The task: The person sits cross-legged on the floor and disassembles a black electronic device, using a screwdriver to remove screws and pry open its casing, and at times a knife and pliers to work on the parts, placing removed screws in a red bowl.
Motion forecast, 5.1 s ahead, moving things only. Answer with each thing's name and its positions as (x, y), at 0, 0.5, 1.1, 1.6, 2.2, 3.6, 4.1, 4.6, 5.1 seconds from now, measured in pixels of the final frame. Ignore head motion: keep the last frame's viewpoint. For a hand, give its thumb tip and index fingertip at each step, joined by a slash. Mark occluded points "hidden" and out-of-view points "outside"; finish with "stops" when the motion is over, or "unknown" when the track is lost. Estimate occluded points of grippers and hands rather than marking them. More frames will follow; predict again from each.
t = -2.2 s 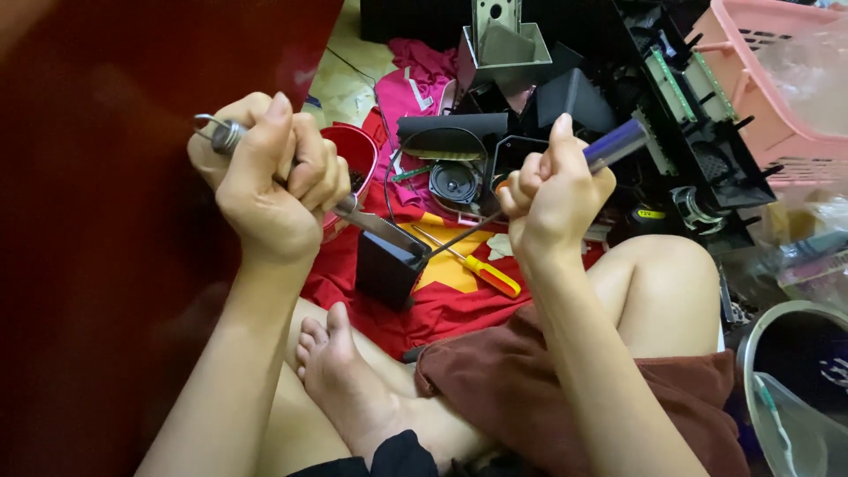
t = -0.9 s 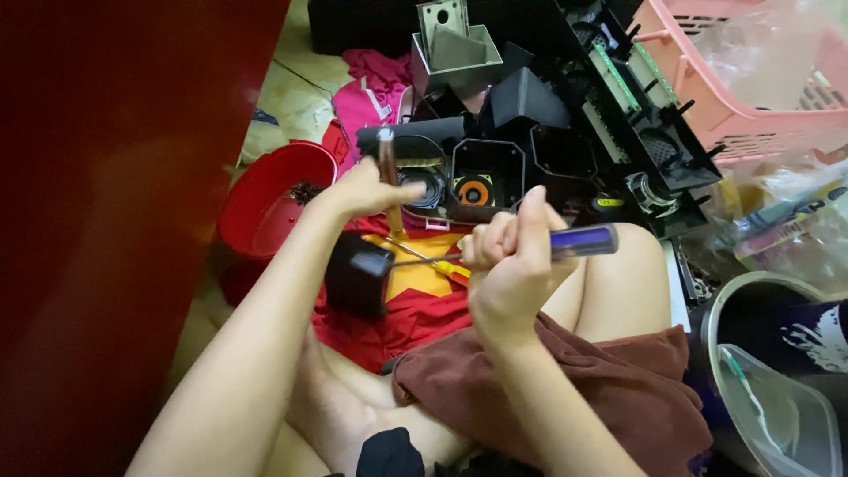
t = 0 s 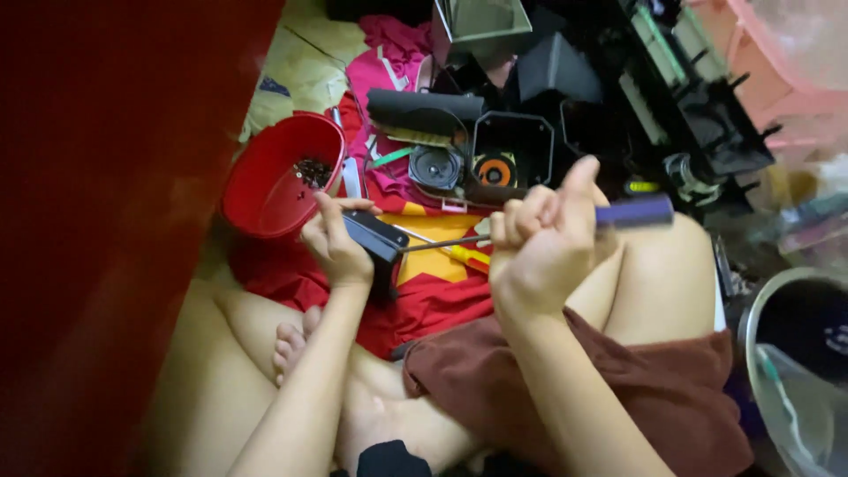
black power adapter: (376, 248) (367, 237) (375, 239) (373, 241) (371, 243) (398, 249) (398, 249) (398, 250) (384, 260)
blue-handled screwdriver: (543, 229) (502, 151) (531, 180) (532, 194) (540, 204) (491, 225) (430, 187) (428, 168) (402, 188)
left hand: (318, 194)/(373, 207) (410, 251)/(341, 213) (413, 257)/(349, 214) (408, 261)/(349, 217) (408, 262)/(347, 219) (439, 279)/(375, 220) (437, 279)/(376, 218) (441, 280)/(379, 225) (421, 300)/(349, 200)
right hand: (610, 159)/(566, 230) (527, 74)/(511, 121) (569, 97)/(555, 166) (569, 115)/(555, 187) (601, 127)/(574, 192) (508, 117)/(523, 234) (402, 106)/(433, 183) (394, 85)/(449, 153) (342, 125)/(358, 172)

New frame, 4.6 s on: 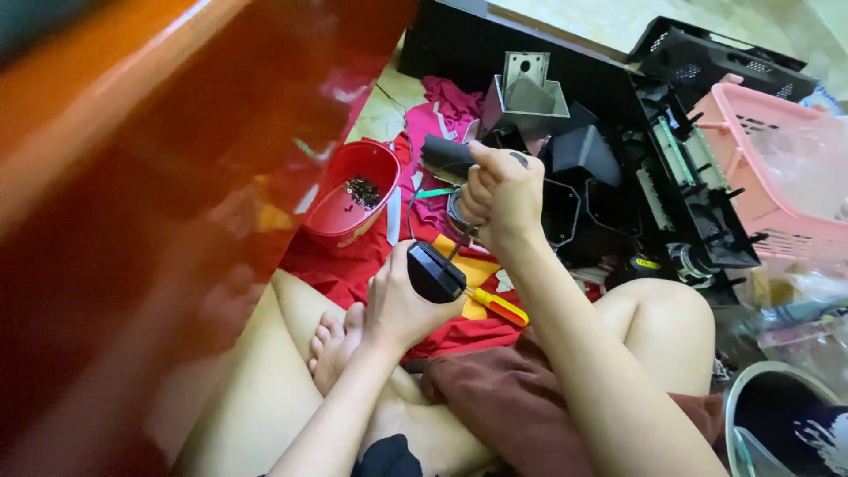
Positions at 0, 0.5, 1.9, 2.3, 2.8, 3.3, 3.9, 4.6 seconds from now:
black power adapter: (435, 272) (424, 276) (428, 282) (427, 301) (424, 327) (431, 299) (444, 280) (430, 278)
blue-handled screwdriver: (490, 201) (475, 209) (377, 270) (415, 301) (465, 429) (449, 230) (467, 196) (451, 182)
yellow-handled screwdriver: (484, 298) (484, 298) (484, 298) (484, 298) (484, 298) (466, 292) (496, 267) (565, 219)
left hand: (468, 302)/(420, 249) (454, 313)/(402, 223) (400, 223)/(404, 276) (467, 279)/(432, 325) outside/(494, 431) (505, 227)/(471, 257) (518, 161)/(482, 210) (503, 141)/(457, 187)
right hand: (478, 139)/(509, 193) (445, 157)/(444, 192) (429, 312)/(418, 311) (428, 340)/(407, 339) (444, 374)/(434, 374) (469, 290)/(470, 305) (503, 287)/(517, 269) (646, 139)/(631, 177)

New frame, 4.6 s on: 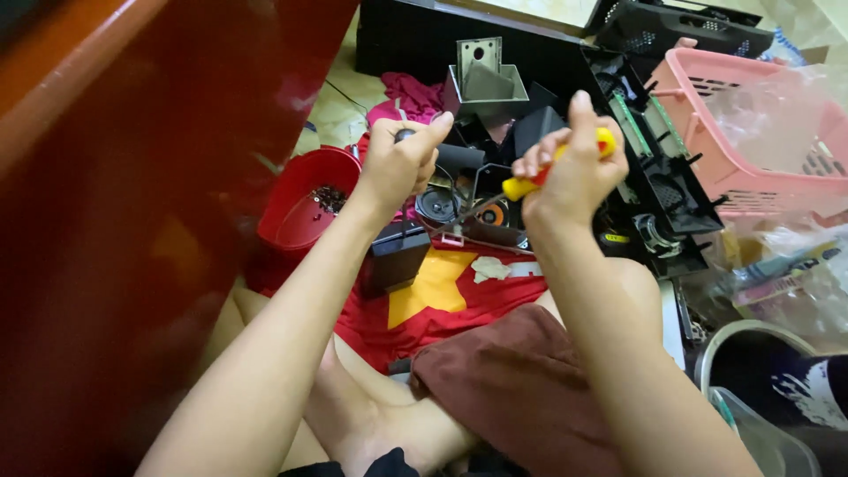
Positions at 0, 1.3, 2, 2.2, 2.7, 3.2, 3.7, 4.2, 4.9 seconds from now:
black power adapter: (396, 258) (397, 250) (389, 252) (385, 250) (389, 259) (390, 275) (385, 272) stops
blue-handled screwdriver: (404, 162) (394, 141) (386, 136) (390, 130) (397, 135) (403, 145) (403, 133) (385, 169) (391, 160)
yellow-handled screwdriver: (525, 184) (437, 158) (424, 173) (427, 186) (427, 215) (429, 235) (399, 304) (468, 240) (432, 204)
left hand: (450, 115)/(411, 166) (425, 90)/(407, 159) (418, 82)/(404, 151) (418, 76)/(402, 149) (430, 83)/(410, 154) (439, 94)/(417, 161) (441, 83)/(422, 151) (412, 104)/(399, 177) (420, 114)/(397, 182)
right hand: (592, 94)/(583, 134) (432, 93)/(426, 129) (413, 134)/(419, 159) (418, 148)/(424, 180) (413, 185)/(419, 216) (409, 202)/(411, 234) (355, 280)/(378, 311) (496, 203)/(501, 234) (455, 160)/(464, 192)

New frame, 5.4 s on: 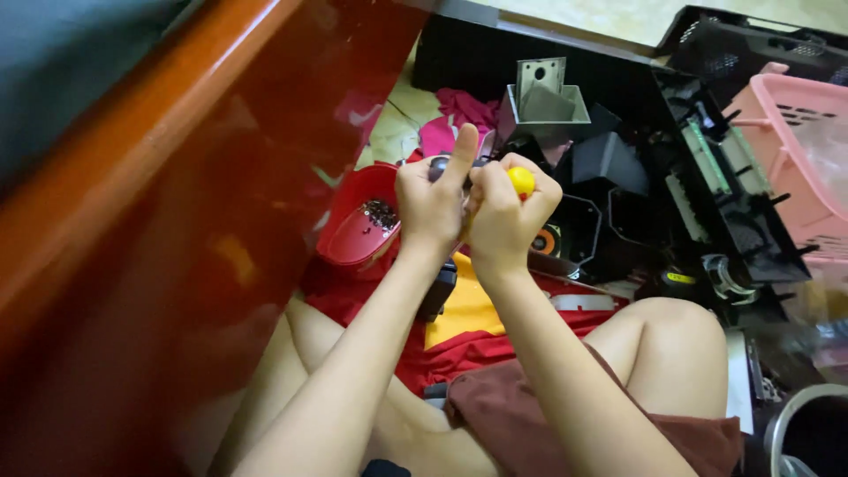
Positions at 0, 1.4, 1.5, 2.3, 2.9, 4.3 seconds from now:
black power adapter: (439, 288) (451, 277) (448, 279) (430, 299) (448, 294) (477, 246)
blue-handled screwdriver: (439, 179) (481, 179) (480, 181) (466, 176) (458, 173) (487, 293)
yellow-handled screwdriver: (493, 205) (530, 202) (520, 202) (439, 173) (497, 248) (531, 175)
left hand: (473, 128)/(457, 199) (496, 95)/(489, 170) (494, 100)/(491, 173) (475, 159)/(474, 174) (488, 138)/(482, 178) (520, 286)/(497, 305)
right hand: (492, 162)/(500, 192) (554, 151)/(559, 176) (540, 158)/(537, 175) (413, 166)/(415, 172) (465, 227)/(471, 257) (542, 120)/(546, 129)

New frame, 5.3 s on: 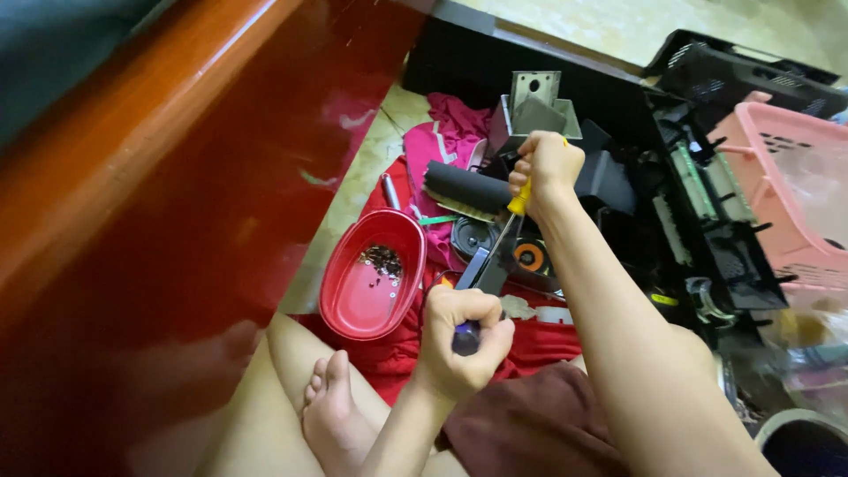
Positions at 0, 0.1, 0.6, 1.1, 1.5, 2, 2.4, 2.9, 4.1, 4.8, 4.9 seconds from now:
black power adapter: (484, 273) (478, 278) (498, 285) (494, 299) (497, 297) (497, 306) (487, 302) (482, 297) (492, 299) (494, 364) (493, 354)
blue-handled screwdriver: (468, 333) (456, 334) (498, 341) (533, 353) (516, 345) (549, 360) (550, 342) (536, 343) (491, 370) (517, 275) (526, 258)
yellow-handled screwdriver: (522, 199) (509, 201) (543, 231) (582, 293) (661, 302) (622, 284) (604, 281) (555, 255) (562, 247) (563, 256) (571, 243)
left hand: (505, 332)/(484, 349) (494, 328)/(470, 346) (530, 338)/(504, 355) (561, 352)/(531, 365) (547, 341)/(525, 355) (576, 358)/(556, 368) (580, 347)/(556, 358) (564, 341)/(544, 352) (525, 370)/(505, 380) (548, 285)/(527, 300) (561, 268)/(540, 288)
right hand: (528, 149)/(536, 156) (516, 148)/(524, 154) (552, 175)/(554, 200) (575, 262)/(592, 300) (709, 288)/(728, 307) (646, 260)/(651, 284) (573, 250)/(589, 287) (541, 232)/(552, 249) (571, 202)/(586, 220) (531, 243)/(543, 263) (543, 234)/(550, 252)

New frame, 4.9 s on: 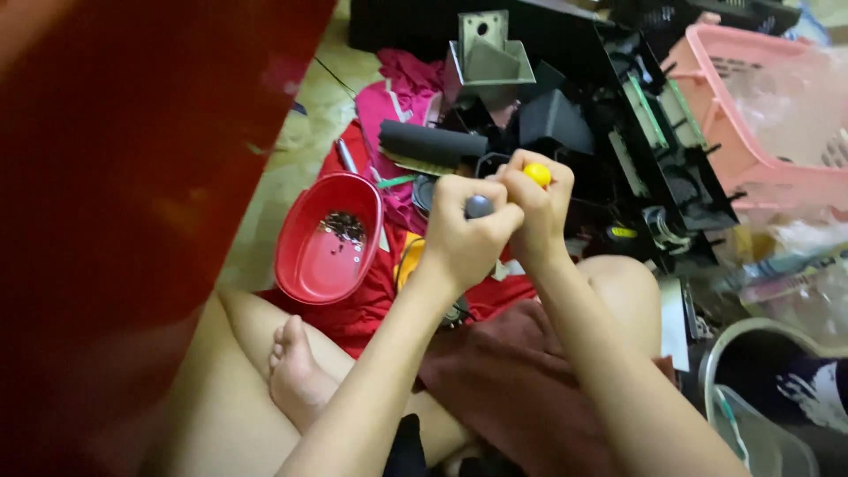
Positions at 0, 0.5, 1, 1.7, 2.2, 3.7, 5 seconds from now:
black power adapter: (456, 311) (475, 309) (498, 301) (476, 269) (498, 268) (475, 272) (472, 280)
blue-handled screwdriver: (477, 211) (506, 189) (487, 232) (391, 266) (429, 274) (334, 273) (346, 241)
yellow-handled screwdriver: (529, 188) (529, 188) (521, 194) (529, 221) (566, 221) (492, 234) (491, 265)
left hand: (514, 217)/(493, 240) (537, 197)/(525, 228) (521, 223)/(502, 258) (437, 244)/(417, 286) (472, 252)/(456, 292) (467, 307)/(457, 250) (450, 304)/(464, 266)
right hand: (500, 182)/(508, 201) (497, 190)/(489, 206) (480, 184)/(499, 210) (517, 181)/(536, 212) (578, 179)/(589, 203) (476, 188)/(487, 200) (493, 234)/(523, 246)

